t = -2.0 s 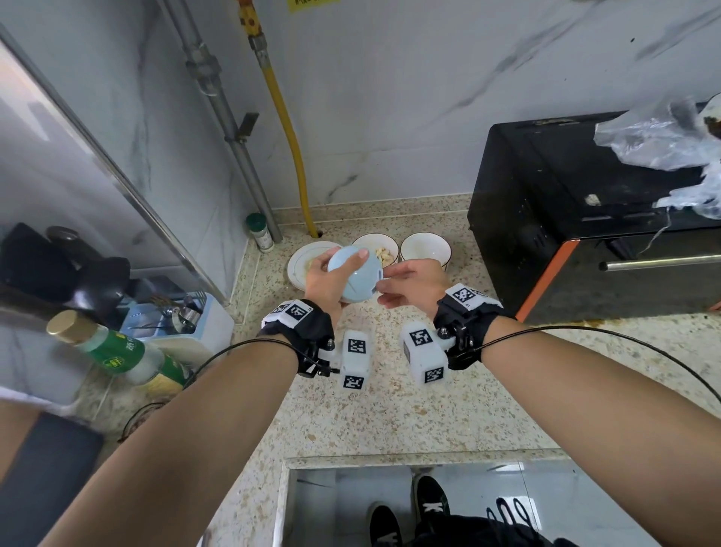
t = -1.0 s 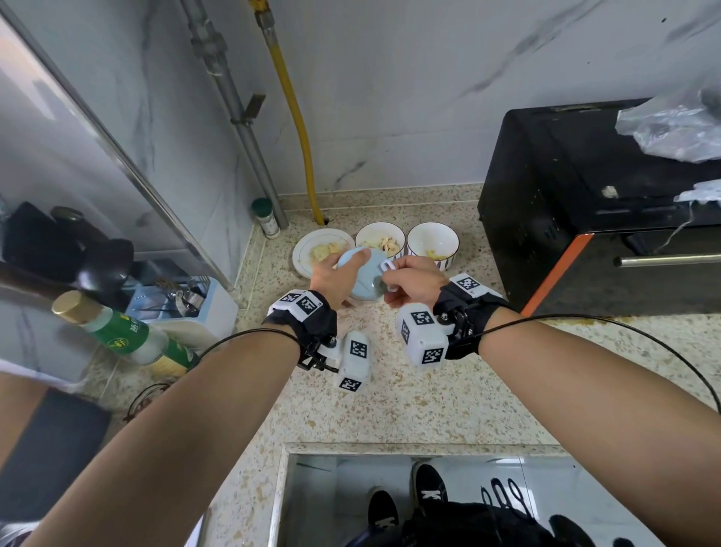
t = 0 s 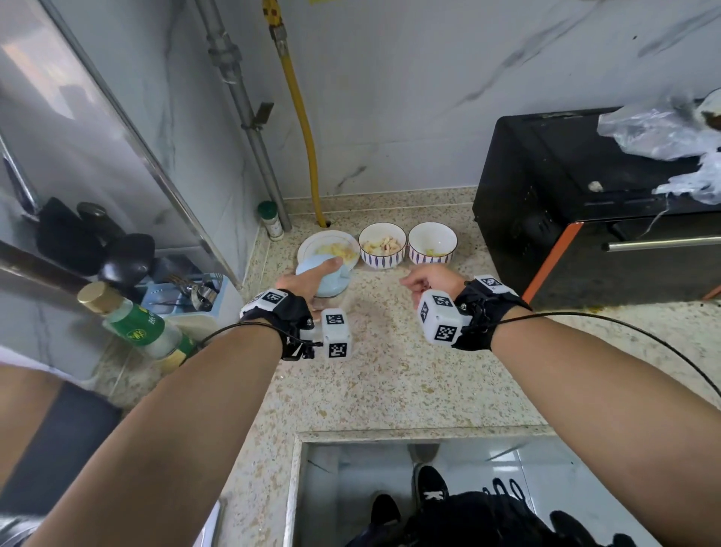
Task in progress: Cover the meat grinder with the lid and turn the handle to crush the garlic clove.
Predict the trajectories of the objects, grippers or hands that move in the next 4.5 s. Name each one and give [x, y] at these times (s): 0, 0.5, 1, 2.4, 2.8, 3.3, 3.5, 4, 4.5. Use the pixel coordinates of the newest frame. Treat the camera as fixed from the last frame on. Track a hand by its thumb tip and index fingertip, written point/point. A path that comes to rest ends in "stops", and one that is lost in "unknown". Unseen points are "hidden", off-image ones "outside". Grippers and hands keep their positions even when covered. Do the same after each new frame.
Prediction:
light blue pull-cord garlic chopper: [324, 276] [371, 274] [348, 275] [325, 271] [375, 263] [336, 259] [367, 268] [369, 265] [377, 256]
left hand: [347, 256]/[317, 278] [400, 260]/[377, 280] [378, 257]/[344, 273] [350, 248]/[326, 273] [397, 244]/[391, 273] [362, 241]/[339, 263] [386, 247]/[382, 271] [382, 239]/[383, 263] [393, 231]/[391, 261]
right hand: [400, 283]/[422, 282] [389, 278]/[401, 275] [433, 280]/[439, 281] [454, 267]/[458, 267] [399, 263]/[406, 259] [430, 273]/[433, 268] [389, 257]/[397, 255] [392, 255]/[413, 249] [394, 244]/[409, 239]

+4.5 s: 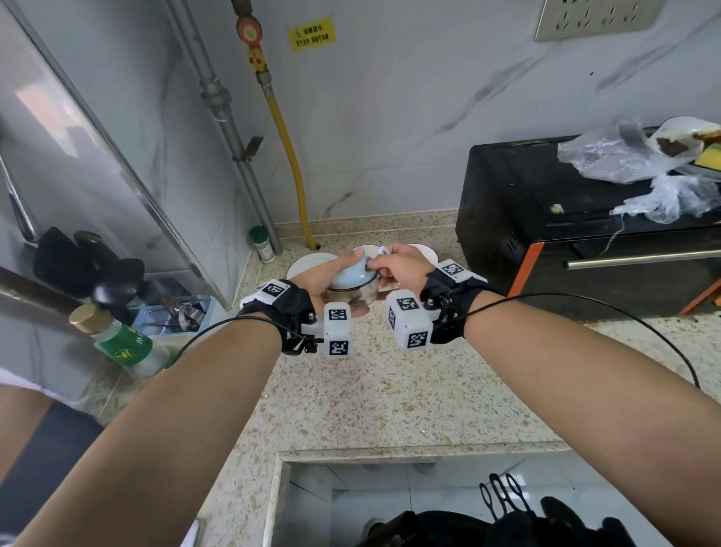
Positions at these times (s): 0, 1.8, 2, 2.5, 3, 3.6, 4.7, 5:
light blue pull-cord garlic chopper: [353, 277] [353, 281] [349, 283] [349, 295] [313, 254] [315, 255] [306, 249] [347, 247]
left hand: [366, 253]/[367, 281] [372, 263]/[361, 283] [366, 265]/[355, 285] [370, 278]/[350, 294] [332, 234]/[316, 255] [337, 234]/[305, 252] [324, 225]/[300, 255] [364, 228]/[351, 251]
right hand: [368, 266]/[382, 261] [378, 286]/[389, 290] [385, 278]/[395, 278] [389, 299]/[398, 304] [440, 248]/[443, 250] [435, 254]/[439, 252] [441, 248]/[446, 251] [373, 248]/[377, 246]

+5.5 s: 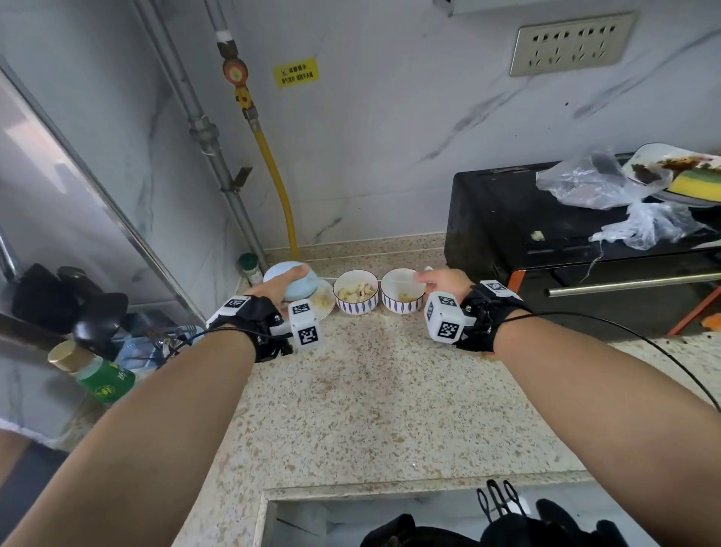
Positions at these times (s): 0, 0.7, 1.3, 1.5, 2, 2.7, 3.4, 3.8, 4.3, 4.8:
light blue pull-cord garlic chopper: [292, 282] [330, 275] [331, 289] [333, 277] [307, 292] [301, 281] [336, 280] [307, 283] [339, 261] [313, 282]
left hand: [316, 263]/[293, 286] [350, 262]/[329, 282] [355, 276]/[328, 293] [355, 265]/[328, 282] [329, 276]/[299, 294] [325, 266]/[292, 289] [358, 269]/[333, 285] [325, 266]/[302, 287] [361, 252]/[330, 252] [335, 272]/[298, 268]
right hand: [411, 278]/[423, 287] [374, 276]/[382, 274] [358, 282]/[369, 282] [359, 279]/[371, 273] [394, 301]/[404, 304] [417, 292]/[430, 291] [358, 275]/[364, 273] [430, 280]/[435, 283] [370, 260]/[373, 259] [412, 281]/[412, 279]

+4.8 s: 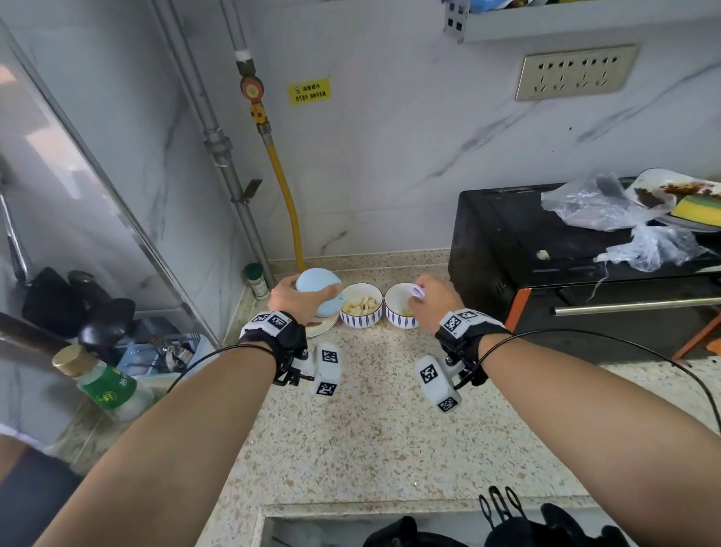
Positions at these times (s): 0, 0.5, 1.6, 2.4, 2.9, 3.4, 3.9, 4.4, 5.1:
light blue pull-cord garlic chopper: [319, 293] [338, 289] [309, 292] [335, 285] [310, 304] [330, 293] [312, 301] [328, 293] [349, 298]
left hand: [341, 285]/[304, 279] [356, 278]/[329, 287] [331, 279]/[300, 295] [354, 275]/[325, 281] [332, 291]/[301, 296] [347, 282]/[321, 292] [330, 284]/[302, 304] [348, 279]/[317, 298] [371, 286]/[343, 299]
right hand: [417, 296]/[417, 294] [392, 306]/[385, 310] [416, 321]/[408, 318] [386, 288]/[379, 282] [431, 321]/[416, 306] [375, 289]/[389, 303] [410, 296]/[415, 308] [397, 298]/[410, 313] [377, 294]/[387, 312]

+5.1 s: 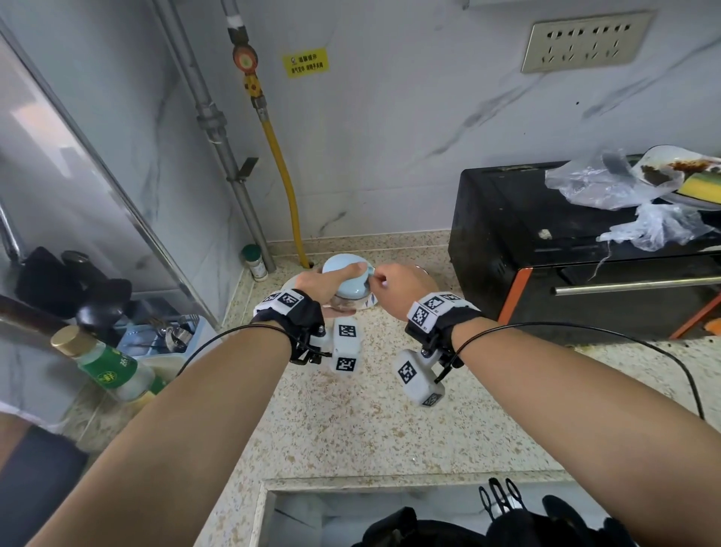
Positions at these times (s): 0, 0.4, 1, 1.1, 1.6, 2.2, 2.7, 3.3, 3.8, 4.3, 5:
light blue pull-cord garlic chopper: [348, 279] [311, 294] [349, 280] [337, 281] [315, 288] [309, 277] [331, 280] [295, 287] [342, 279] [322, 283] [340, 273]
left hand: [370, 267]/[343, 280] [325, 283]/[294, 297] [373, 268]/[342, 288] [359, 270]/[324, 286] [334, 275]/[307, 290] [331, 264]/[299, 282] [352, 267]/[322, 283] [318, 275]/[285, 295] [365, 266]/[339, 286] [344, 269]/[320, 290] [360, 258]/[332, 281]
right hand: [376, 275]/[387, 293] [440, 300]/[444, 311] [381, 283]/[393, 298] [395, 287]/[409, 300] [408, 287]/[418, 305] [434, 280]/[443, 292] [394, 273]/[404, 297] [432, 288]/[439, 295] [367, 273]/[390, 296] [417, 277]/[426, 299] [398, 274]/[406, 295]

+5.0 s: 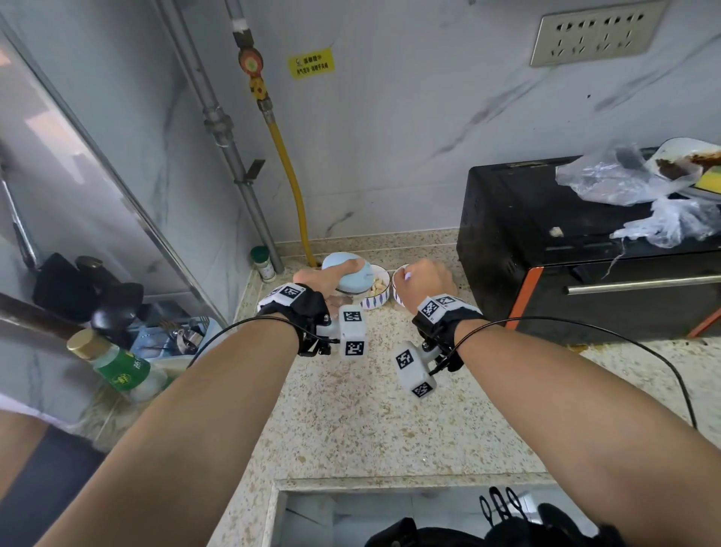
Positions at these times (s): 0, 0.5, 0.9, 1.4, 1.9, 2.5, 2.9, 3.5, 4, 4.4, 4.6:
light blue pull-cord garlic chopper: [347, 274] [323, 279] [345, 275] [322, 287] [355, 326] [358, 343] [355, 346] [361, 343] [356, 349] stops
left hand: [367, 259]/[339, 282] [343, 266]/[321, 282] [362, 264]/[344, 283] [348, 274]/[327, 289] [372, 310]/[360, 323] [366, 333]/[352, 318] [369, 367]/[366, 321] [376, 357]/[377, 330] [367, 370]/[362, 325] stops
right hand: [405, 274]/[414, 296] [443, 272]/[451, 278] [372, 267]/[399, 289] [396, 283]/[408, 301] [373, 325]/[399, 338] [374, 341]/[374, 347] [367, 342]/[371, 346] [427, 349]/[435, 360] [434, 350]/[445, 361] [390, 348]/[399, 365] [441, 351]/[456, 361]

